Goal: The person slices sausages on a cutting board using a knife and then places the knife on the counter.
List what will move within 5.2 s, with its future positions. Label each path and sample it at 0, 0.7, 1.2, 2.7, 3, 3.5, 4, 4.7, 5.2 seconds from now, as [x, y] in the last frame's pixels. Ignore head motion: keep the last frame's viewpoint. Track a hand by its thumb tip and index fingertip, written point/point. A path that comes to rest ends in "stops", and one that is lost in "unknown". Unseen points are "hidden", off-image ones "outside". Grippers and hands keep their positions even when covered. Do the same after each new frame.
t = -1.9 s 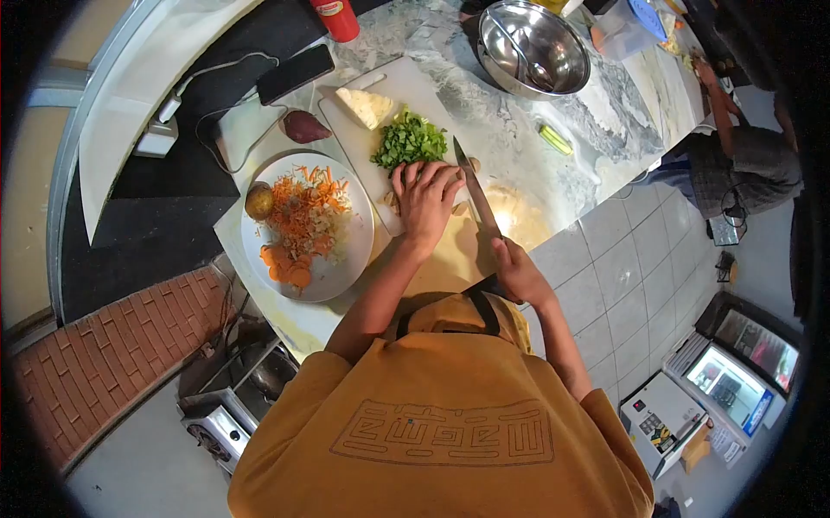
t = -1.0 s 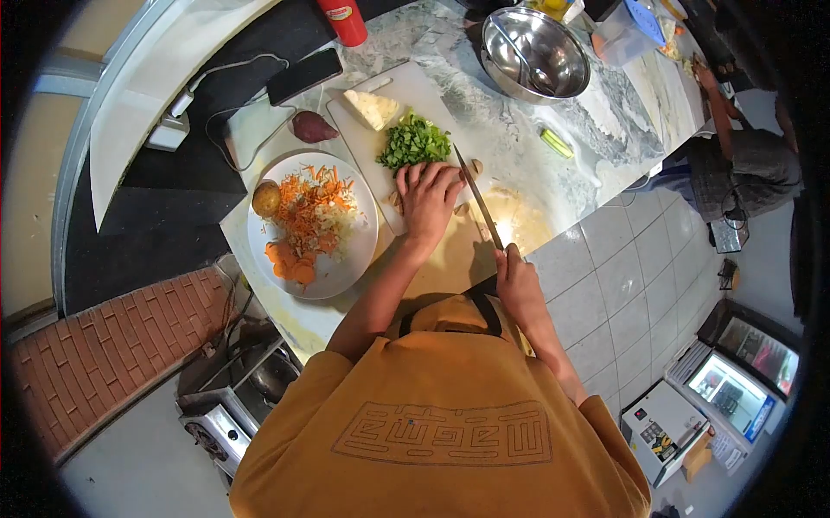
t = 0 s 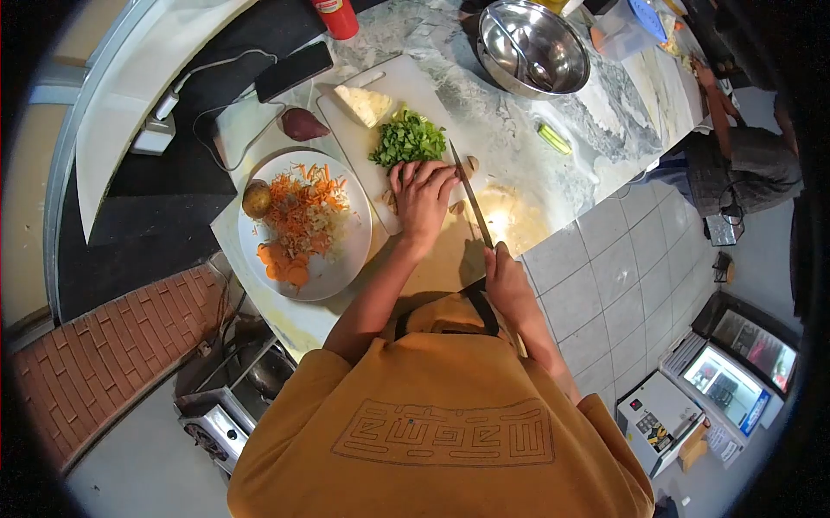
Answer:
long kitchen knife: [477, 211] [482, 214] [481, 211] [478, 205] [478, 207] [478, 209] [531, 216] [508, 222] [504, 222]
left hand: [456, 179]/[453, 171] [459, 181]/[454, 173] [458, 182]/[453, 173] [456, 182]/[452, 173] [456, 182]/[452, 173] [458, 182]/[452, 172] [474, 170]/[467, 152] [484, 159]/[485, 143] [451, 146]/[444, 143]
right hand: [487, 251]/[497, 258] [499, 252]/[508, 258] [499, 253]/[508, 260] [496, 249]/[506, 255] [493, 247]/[503, 254] [495, 250]/[502, 258] [541, 260]/[542, 272] [520, 264]/[518, 278] [515, 264]/[511, 279]

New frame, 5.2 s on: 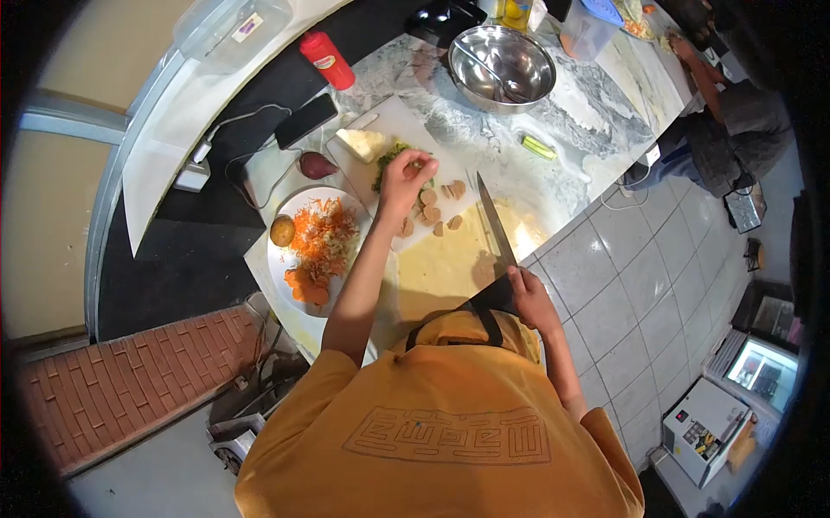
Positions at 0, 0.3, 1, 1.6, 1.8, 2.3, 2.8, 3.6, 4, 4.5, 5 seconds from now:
long kitchen knife: [498, 231] [486, 221] [496, 225] [496, 224] [490, 228] [484, 232] [479, 231] [479, 223] [476, 217] stops
left hand: [437, 168]/[431, 166] [405, 208]/[400, 204] [456, 190]/[463, 183] [460, 190]/[459, 178] [444, 198]/[445, 188] [448, 195]/[446, 186] [455, 189]/[448, 183] [459, 203]/[452, 186] [461, 218]/[455, 192] stops
right hand: [512, 268]/[513, 284] [500, 257]/[506, 269] [512, 261]/[517, 277] [511, 259]/[516, 277] [504, 261]/[511, 276] [498, 267]/[507, 281] [494, 265]/[503, 277] [495, 261]/[499, 270] [494, 255]/[502, 262] stops

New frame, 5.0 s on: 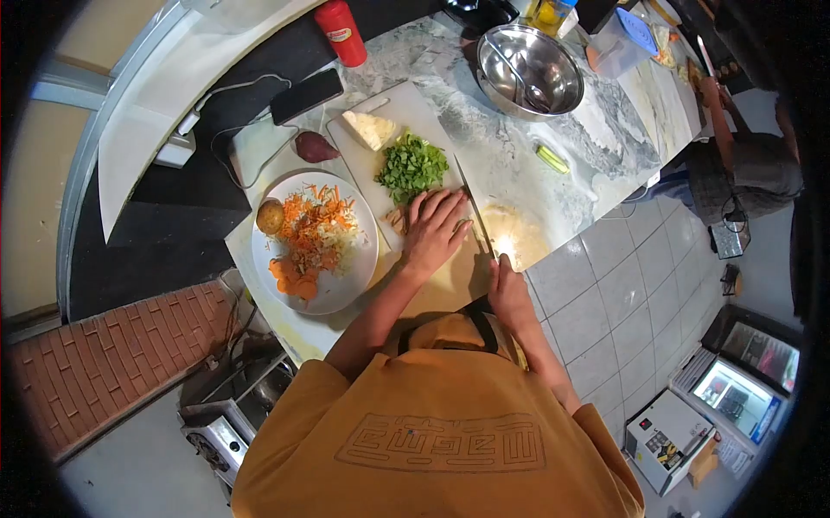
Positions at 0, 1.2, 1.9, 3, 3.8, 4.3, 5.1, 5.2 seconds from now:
long kitchen knife: [480, 221] [482, 216] [481, 219] [486, 213] [489, 227] [530, 230] [487, 228] [487, 227]
left hand: [470, 222]/[464, 198] [469, 223]/[463, 196] [467, 223]/[463, 196] [465, 222]/[461, 197] [436, 204]/[435, 196] [473, 189]/[472, 182] [440, 214]/[435, 196] [459, 218]/[453, 197]
right hand: [493, 263]/[500, 268] [498, 259]/[504, 264] [496, 258]/[502, 265] [501, 251]/[501, 263] [499, 269]/[496, 295] [537, 264]/[524, 286] [503, 266]/[505, 280] [505, 264]/[506, 276]

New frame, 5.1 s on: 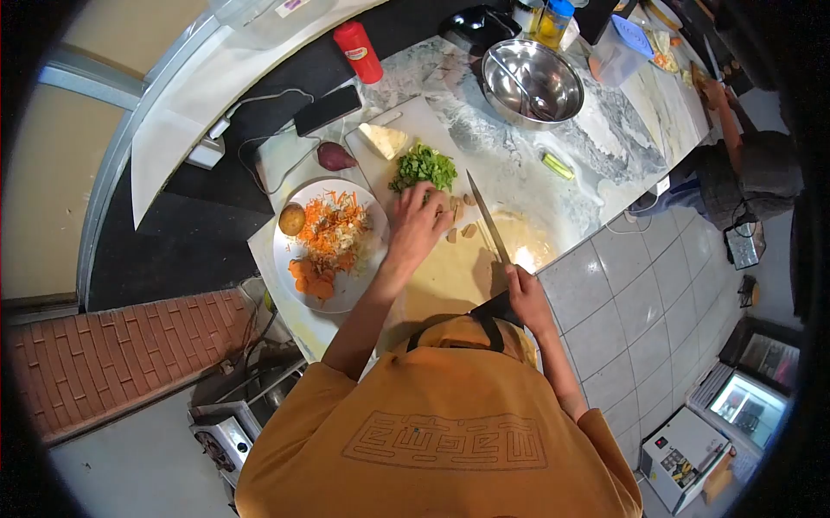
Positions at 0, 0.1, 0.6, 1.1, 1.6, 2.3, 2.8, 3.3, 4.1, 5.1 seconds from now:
left hand: [449, 216]/[444, 199] [466, 220]/[460, 200] [475, 228]/[467, 200] stops

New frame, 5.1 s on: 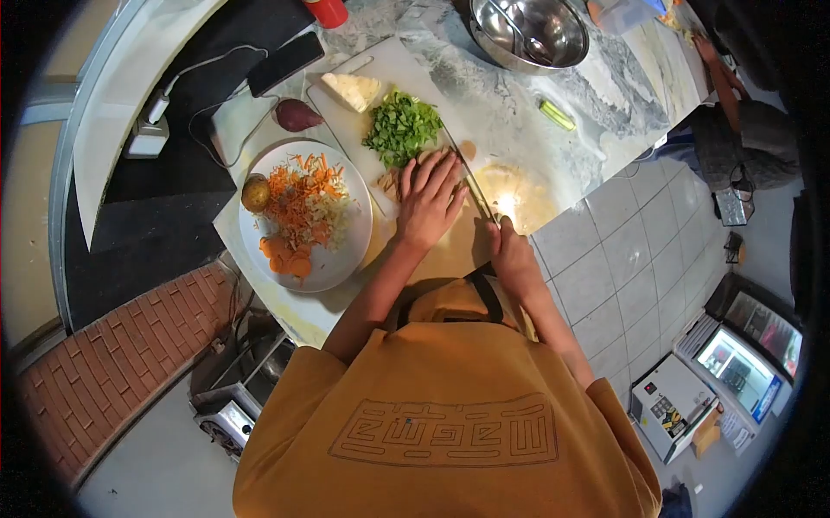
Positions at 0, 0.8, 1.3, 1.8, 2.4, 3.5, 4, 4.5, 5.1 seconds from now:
long kitchen knife: [476, 189] [480, 188] [478, 186] [473, 189] [475, 186] [511, 182] [501, 191] [496, 189] [489, 195]
left hand: [463, 189]/[458, 161] [464, 190]/[459, 161] [463, 190]/[457, 162] [463, 189]/[455, 166] [462, 188]/[455, 159] [454, 176]/[446, 155] [447, 160]/[449, 145] [404, 187]/[398, 170] [429, 172]/[424, 154]
right hand: [491, 224]/[501, 233] [497, 227]/[504, 238] [492, 226]/[499, 236] [485, 226]/[494, 234] [490, 221]/[483, 242] [527, 218]/[515, 240] [520, 230]/[511, 244] [515, 230]/[509, 235] [512, 233]/[507, 248]

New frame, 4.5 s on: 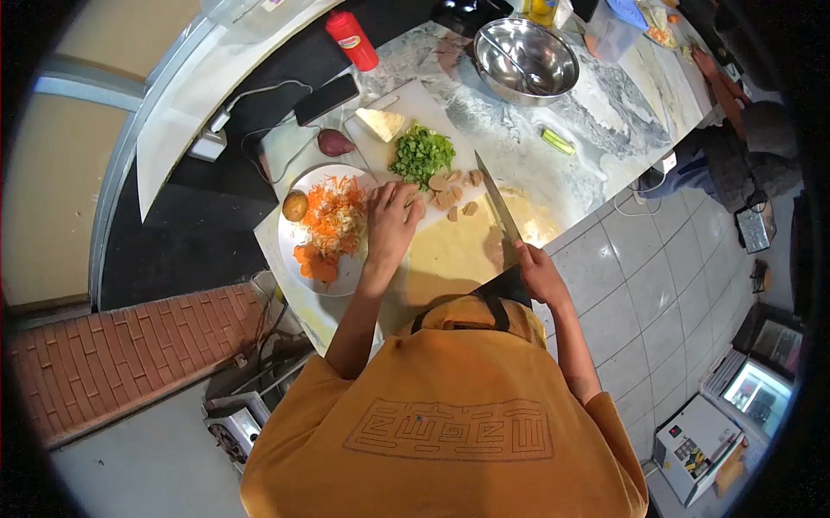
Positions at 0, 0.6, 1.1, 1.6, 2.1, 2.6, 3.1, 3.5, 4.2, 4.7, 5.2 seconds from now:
long kitchen knife: [502, 208] [494, 213] [496, 212] [512, 205] [461, 175] [458, 180] [458, 177] [453, 190] [454, 187] [423, 158] [457, 187]
pile of sausage slices: [446, 189] [448, 189] [445, 186] [444, 196] [444, 196] [444, 196] [444, 196] [444, 196] [444, 196] [428, 198] [433, 200]
left hand: [419, 202]/[414, 187] [442, 191]/[437, 175] [446, 187]/[437, 175] [452, 225]/[440, 214] [445, 253]/[440, 240] [457, 239]/[454, 223] [468, 232]/[460, 215] [467, 240]/[460, 217] [434, 251]/[437, 239] stops
right hand: [518, 243]/[516, 252] [515, 245]/[513, 262] [510, 246]/[510, 255] [508, 247]/[517, 252] [469, 217]/[479, 203] [469, 216]/[481, 208] [466, 218]/[477, 211] [466, 222]/[473, 206] [467, 223]/[471, 214] [431, 202]/[439, 199] [474, 236]/[479, 220]

